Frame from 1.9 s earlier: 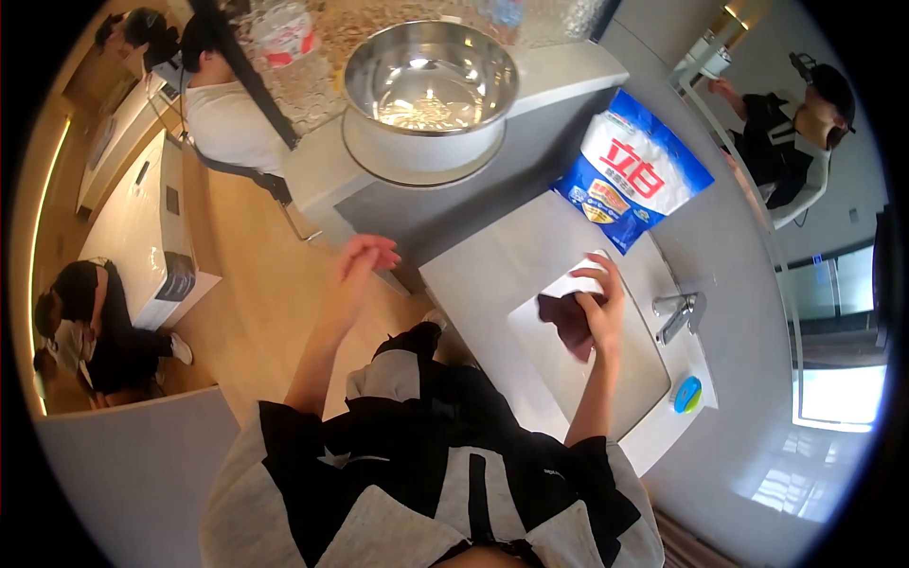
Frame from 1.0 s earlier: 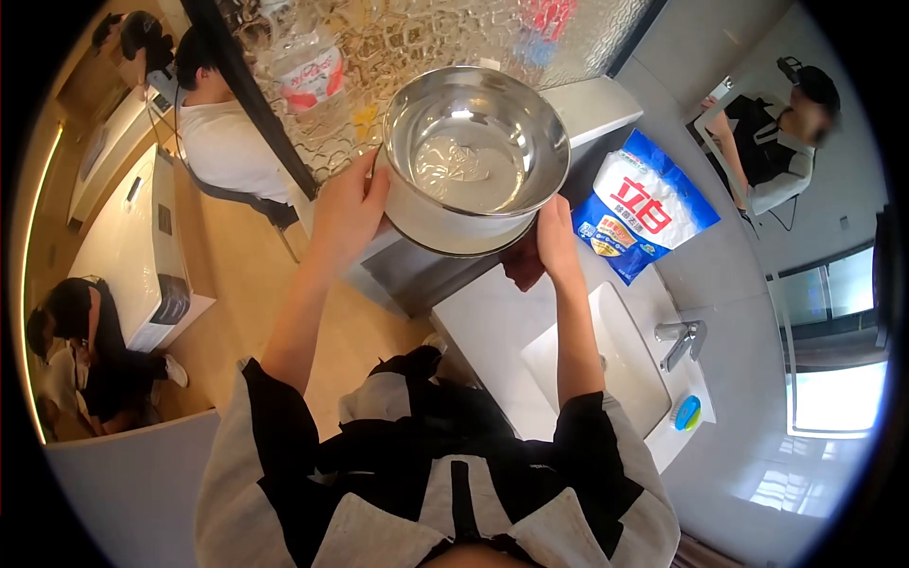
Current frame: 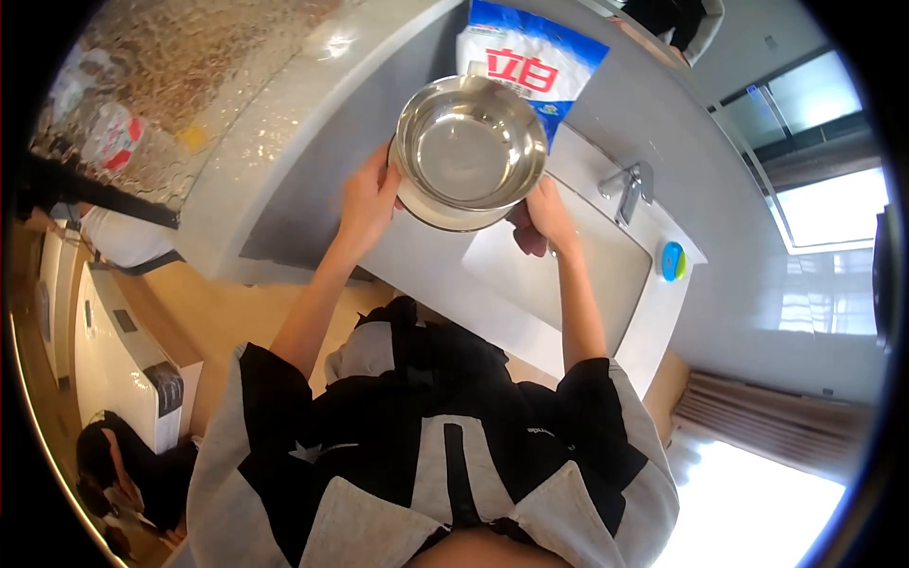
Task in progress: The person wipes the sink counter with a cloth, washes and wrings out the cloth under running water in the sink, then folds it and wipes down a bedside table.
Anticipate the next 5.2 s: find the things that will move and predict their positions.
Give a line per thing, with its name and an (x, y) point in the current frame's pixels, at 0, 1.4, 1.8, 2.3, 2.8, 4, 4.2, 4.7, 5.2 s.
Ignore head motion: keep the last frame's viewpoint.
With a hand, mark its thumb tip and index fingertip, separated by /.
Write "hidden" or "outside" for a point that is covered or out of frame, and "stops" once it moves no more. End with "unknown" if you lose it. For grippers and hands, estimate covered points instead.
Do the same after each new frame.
dark brown cloth: (527, 231) (513, 226) (537, 233) (582, 278) (592, 280) (624, 238) (624, 237) (585, 241) (580, 256)
left hand: (398, 164)/(400, 149) (427, 159)/(426, 155) (479, 260)/(478, 253) (573, 277)/(568, 269) (589, 259)/(588, 253) (611, 226)/(610, 236) (614, 221)/(611, 229) (593, 215)/(594, 223) (585, 241)/(565, 253)
right hand: (528, 167)/(512, 185) (511, 180)/(504, 194) (546, 220)/(542, 219) (608, 269)/(607, 266) (602, 289)/(599, 275) (661, 201)/(650, 208) (655, 192)/(644, 202) (606, 238)/(605, 251) (605, 251)/(604, 252)

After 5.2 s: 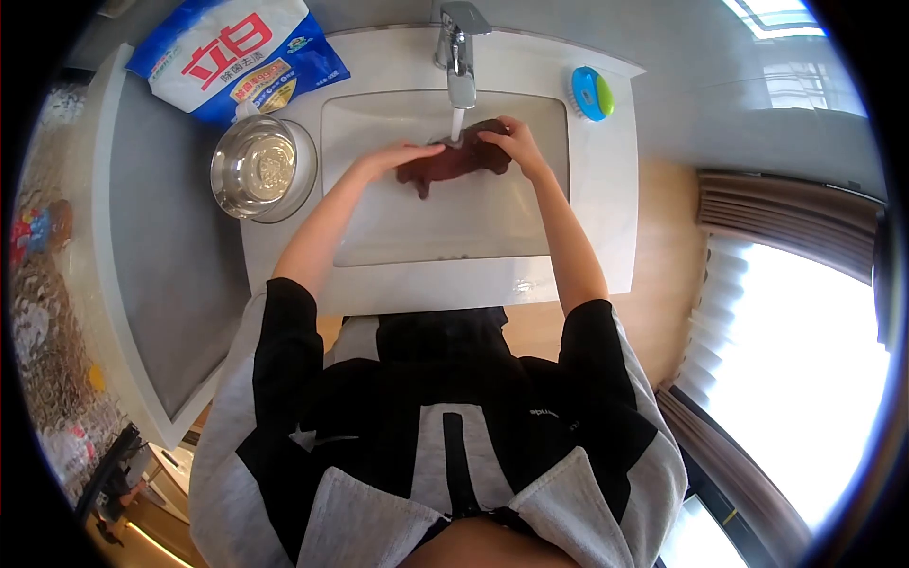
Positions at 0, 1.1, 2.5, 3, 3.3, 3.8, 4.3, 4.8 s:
dark brown cloth: (453, 160) (448, 182) (443, 171) (442, 179) (455, 163) (444, 162) (442, 164) (455, 165)
left hand: (442, 146)/(434, 168) (442, 135)/(459, 145) (433, 140)/(452, 145) (444, 139)/(453, 153) (444, 134)/(446, 143) (444, 160)/(443, 139) (434, 129)/(448, 145) (457, 146)/(461, 151)
right hand: (483, 134)/(486, 133) (438, 122)/(444, 133) (445, 128)/(451, 140) (442, 128)/(451, 139) (486, 152)/(484, 158) (460, 164)/(459, 152) (449, 140)/(449, 161) (470, 130)/(468, 143)

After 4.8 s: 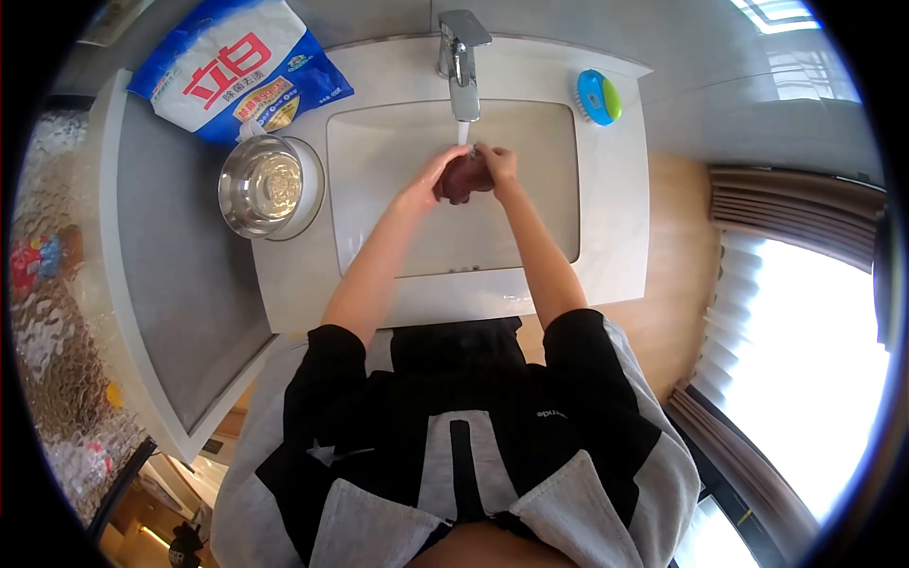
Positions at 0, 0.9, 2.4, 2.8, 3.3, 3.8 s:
dark brown cloth: (463, 176) (451, 178) (480, 167) (461, 169) (451, 163) (424, 194)
left hand: (464, 158)/(468, 162) (421, 141)/(453, 154) (434, 160)/(469, 175) (460, 152)/(460, 155) (449, 132)/(454, 133) (420, 163)/(424, 167)
right hand: (477, 139)/(475, 152) (462, 147)/(464, 158) (499, 131)/(477, 134) (467, 156)/(469, 155) (460, 134)/(455, 138) (496, 71)/(507, 43)

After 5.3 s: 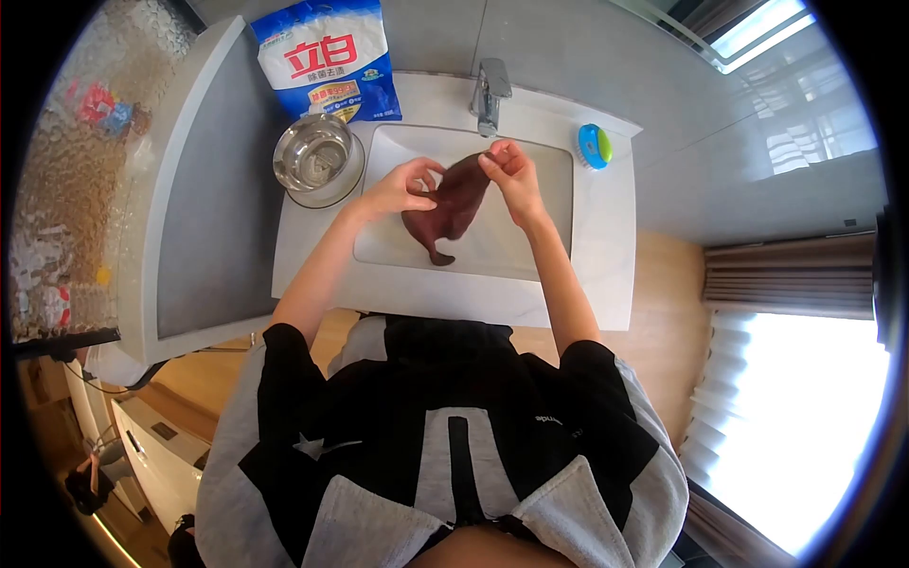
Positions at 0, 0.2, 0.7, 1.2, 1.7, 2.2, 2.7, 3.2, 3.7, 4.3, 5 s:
dark brown cloth: (449, 206) (464, 181) (455, 205) (449, 195) (462, 156) (473, 188) (490, 188) (475, 180) (473, 168) (485, 163) (452, 201)
left hand: (435, 204)/(440, 183) (437, 211)/(433, 199) (420, 196)/(419, 180) (405, 185)/(373, 182) (423, 116)/(424, 131) (463, 137)/(459, 145) (471, 189)/(472, 178) (462, 152)/(456, 148) (462, 90)/(468, 119) (468, 154)/(491, 203) (446, 164)/(483, 192)
right hand: (482, 159)/(490, 154) (502, 155)/(506, 138) (496, 196)/(499, 178) (506, 171)/(506, 177) (541, 133)/(528, 141) (480, 167)/(478, 162) (515, 148)/(510, 161) (507, 150)/(500, 161) (483, 153)/(480, 147) (532, 103)/(525, 97) (464, 195)/(455, 185)

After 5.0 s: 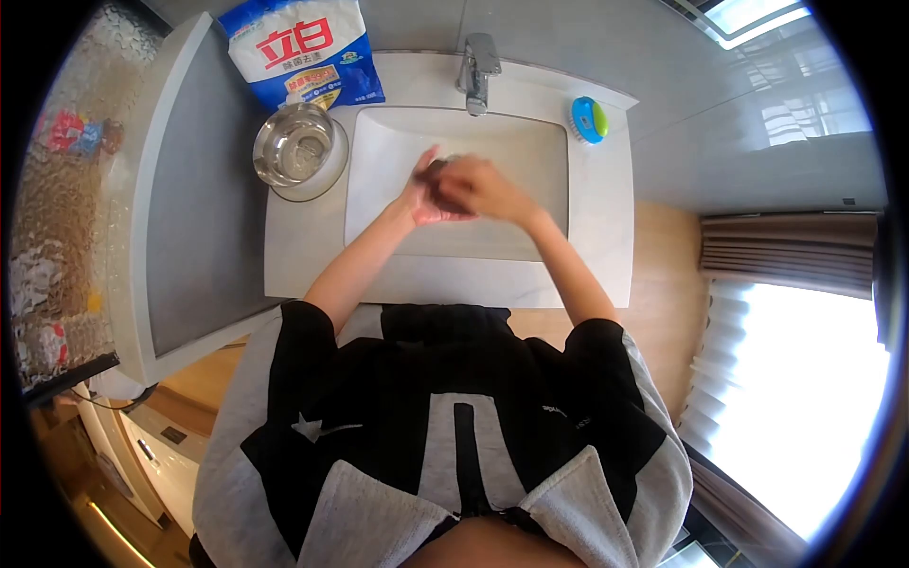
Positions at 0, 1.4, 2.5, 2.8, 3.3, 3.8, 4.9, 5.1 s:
dark brown cloth: (443, 186) (447, 199) (452, 210) (467, 201) (452, 164) (456, 152) (466, 157) (467, 177)
left hand: (434, 147)/(475, 174) (444, 187)/(437, 183) (468, 198)/(452, 217) (453, 217)/(444, 214) (455, 155)/(451, 149) (467, 147)/(460, 149) (464, 162)/(451, 177) (487, 161)/(482, 188)
right hand: (455, 181)/(446, 171) (434, 209)/(448, 220) (479, 187)/(472, 176) (483, 203)/(482, 196) (434, 175)/(455, 190) (451, 124)/(462, 147) (489, 183)/(499, 149) (482, 155)/(482, 134)

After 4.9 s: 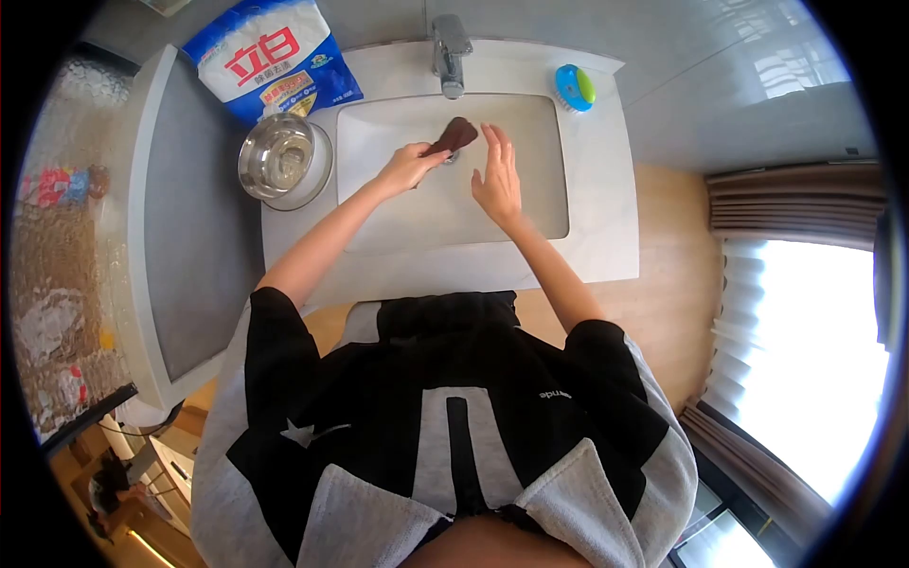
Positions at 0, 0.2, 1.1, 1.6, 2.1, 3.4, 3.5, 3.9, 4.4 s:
dark brown cloth: (449, 142) (449, 163) (450, 164) (447, 148) (444, 124) (438, 146) (445, 159) (445, 169) (437, 178)
left hand: (447, 148)/(437, 165) (468, 144)/(466, 173) (432, 159)/(430, 153) (447, 138)/(443, 130) (417, 87)/(417, 100) (440, 146)/(446, 175) (444, 144)/(453, 178) (450, 175)/(437, 199) (413, 167)/(414, 162)
right hand: (477, 166)/(480, 130) (463, 138)/(458, 117) (452, 180)/(455, 181) (421, 169)/(452, 178) (415, 102)/(443, 120) (474, 170)/(484, 129) (472, 158)/(467, 128) (454, 145)/(454, 135) (431, 203)/(439, 209)

